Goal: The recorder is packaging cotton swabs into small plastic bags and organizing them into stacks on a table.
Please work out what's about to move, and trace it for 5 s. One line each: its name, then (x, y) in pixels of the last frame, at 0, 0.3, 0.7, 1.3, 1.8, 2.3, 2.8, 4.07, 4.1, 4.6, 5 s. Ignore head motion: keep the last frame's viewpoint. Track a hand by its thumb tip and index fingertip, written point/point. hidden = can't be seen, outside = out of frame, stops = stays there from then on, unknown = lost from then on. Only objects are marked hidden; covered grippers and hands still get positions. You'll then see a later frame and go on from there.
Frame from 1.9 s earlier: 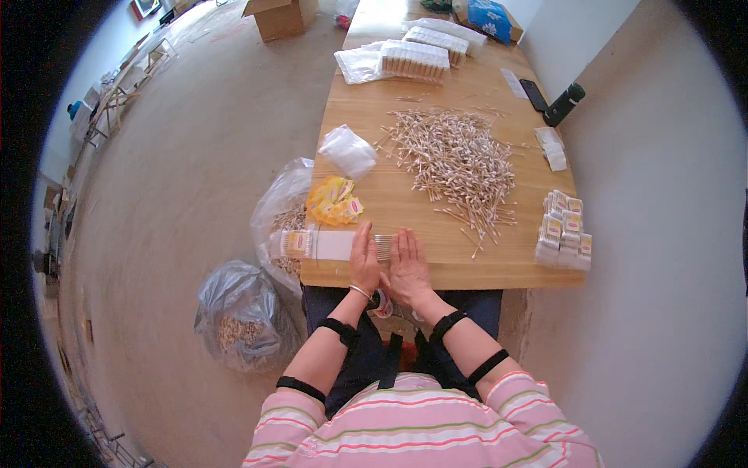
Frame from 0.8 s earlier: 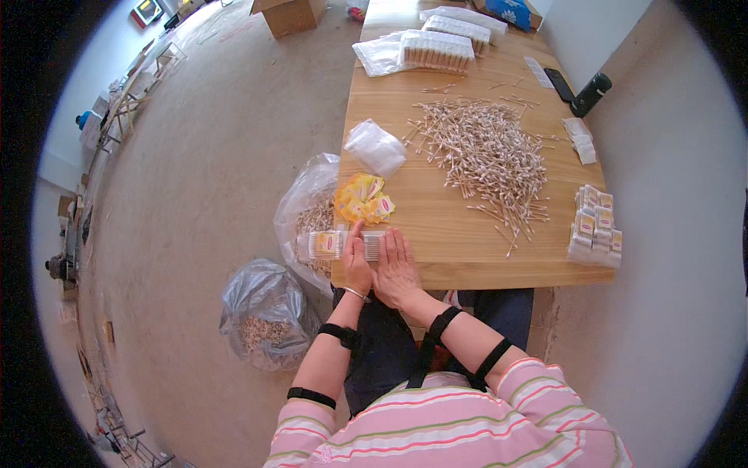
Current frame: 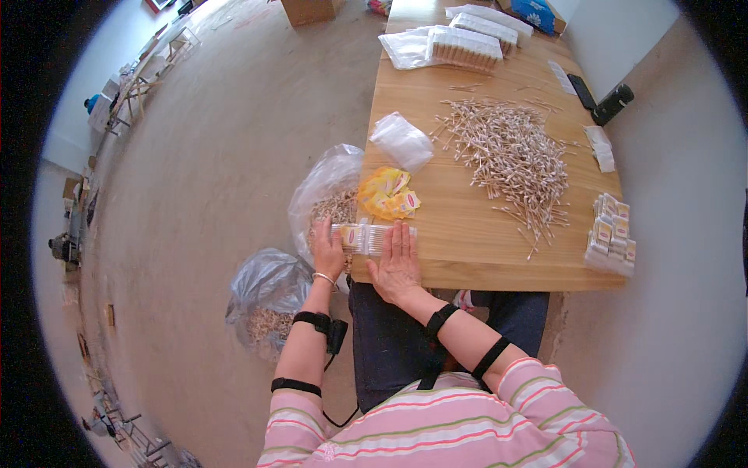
bunch of cotton swabs: hidden hidden hidden hidden hidden (536, 224) (462, 221) (454, 220) (453, 221) (455, 222) (460, 221)
left hand: (334, 230)/(327, 216) (339, 225)/(342, 215) (338, 225)/(341, 216) (335, 221)/(343, 211) (342, 219)/(351, 211) (399, 240)/(394, 218) (452, 245)/(451, 220) (443, 233)/(440, 218) (443, 232)/(440, 217) (444, 233)/(444, 226) (449, 235)/(449, 230)

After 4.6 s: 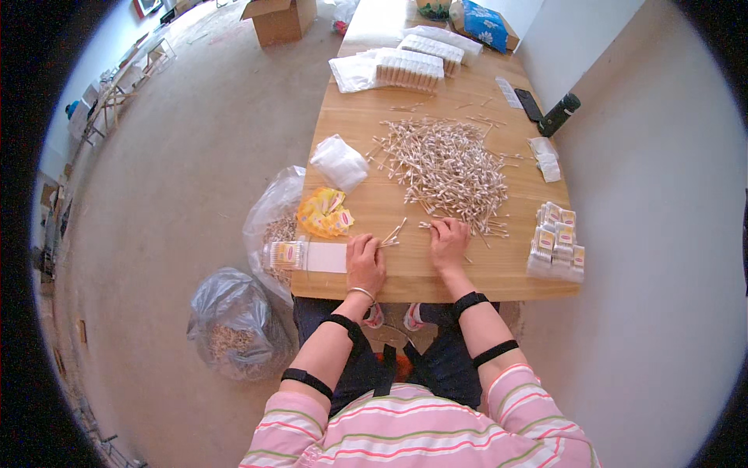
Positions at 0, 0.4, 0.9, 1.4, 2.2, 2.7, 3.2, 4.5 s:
bunch of cotton swabs: (392, 238) (396, 237) (400, 242) (399, 243) (380, 247) (384, 266) stops
left hand: (380, 249)/(379, 242) (385, 251)/(385, 246) (388, 257)/(385, 237) (388, 254)/(389, 238) (368, 250)/(365, 227) (367, 251)/(367, 228) stops
right hand: (431, 230)/(433, 224) (408, 224)/(408, 219) (420, 237)/(416, 226) (421, 242)/(418, 225) (379, 263)/(391, 229) (382, 287)/(396, 249) (388, 265)/(403, 232) (397, 254)/(396, 237)

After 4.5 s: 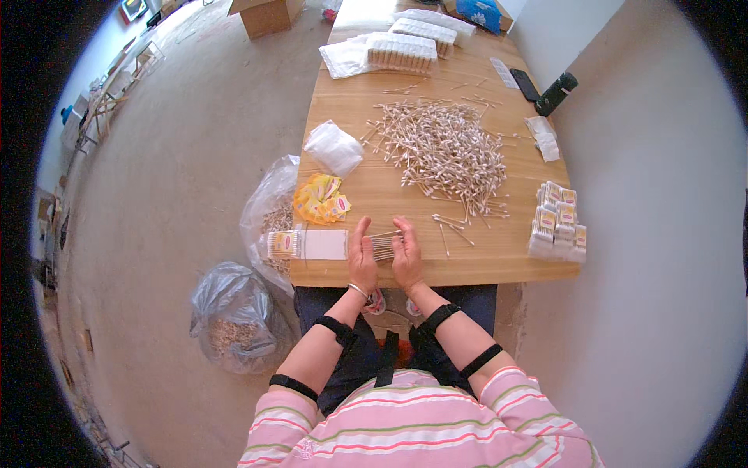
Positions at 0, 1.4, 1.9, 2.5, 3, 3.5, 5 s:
left hand: (364, 235)/(364, 219) (362, 230)/(361, 214) (360, 227)/(366, 213) (360, 230)/(363, 217) (360, 227)/(362, 214) (357, 228)/(359, 213) (383, 280)/(377, 255)
right hand: (396, 238)/(394, 220) (407, 231)/(403, 220) (398, 236)/(406, 215) (450, 241)/(466, 228) (410, 225)/(409, 222) (392, 236)/(395, 221) unknown

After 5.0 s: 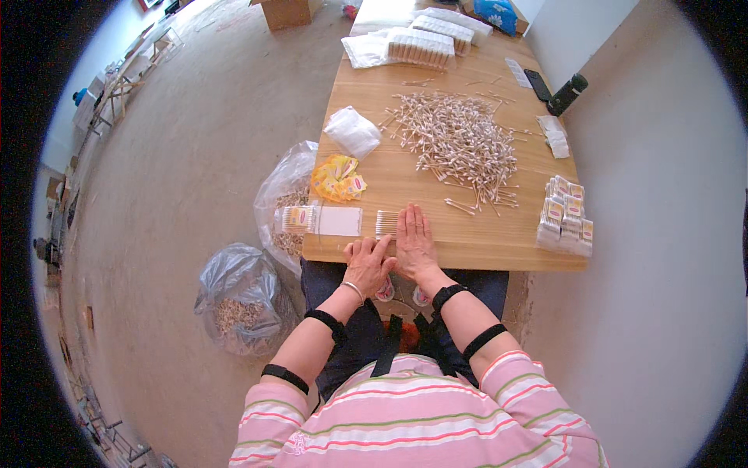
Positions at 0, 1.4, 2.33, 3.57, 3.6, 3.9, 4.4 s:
left hand: (393, 260)/(389, 236) (396, 248)/(387, 222) (394, 241)/(386, 215) (377, 222)/(372, 205) (375, 222)/(371, 205) (376, 229)/(380, 214) (376, 220)/(377, 202)

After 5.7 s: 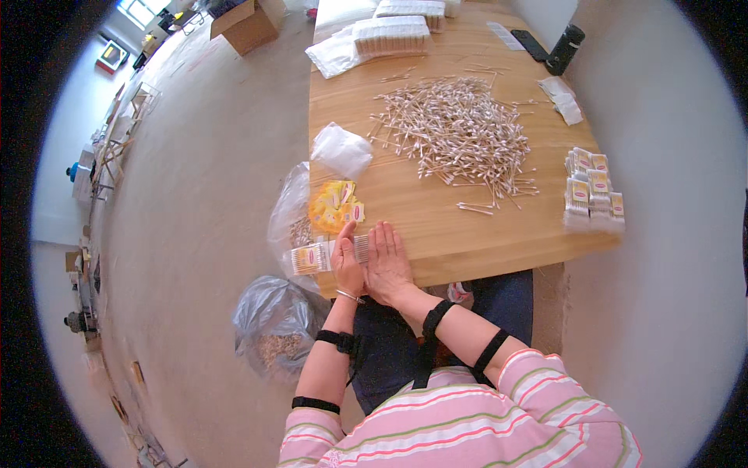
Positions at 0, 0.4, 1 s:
right hand: (363, 261)/(375, 229) (360, 265)/(372, 231) (352, 272)/(362, 236)

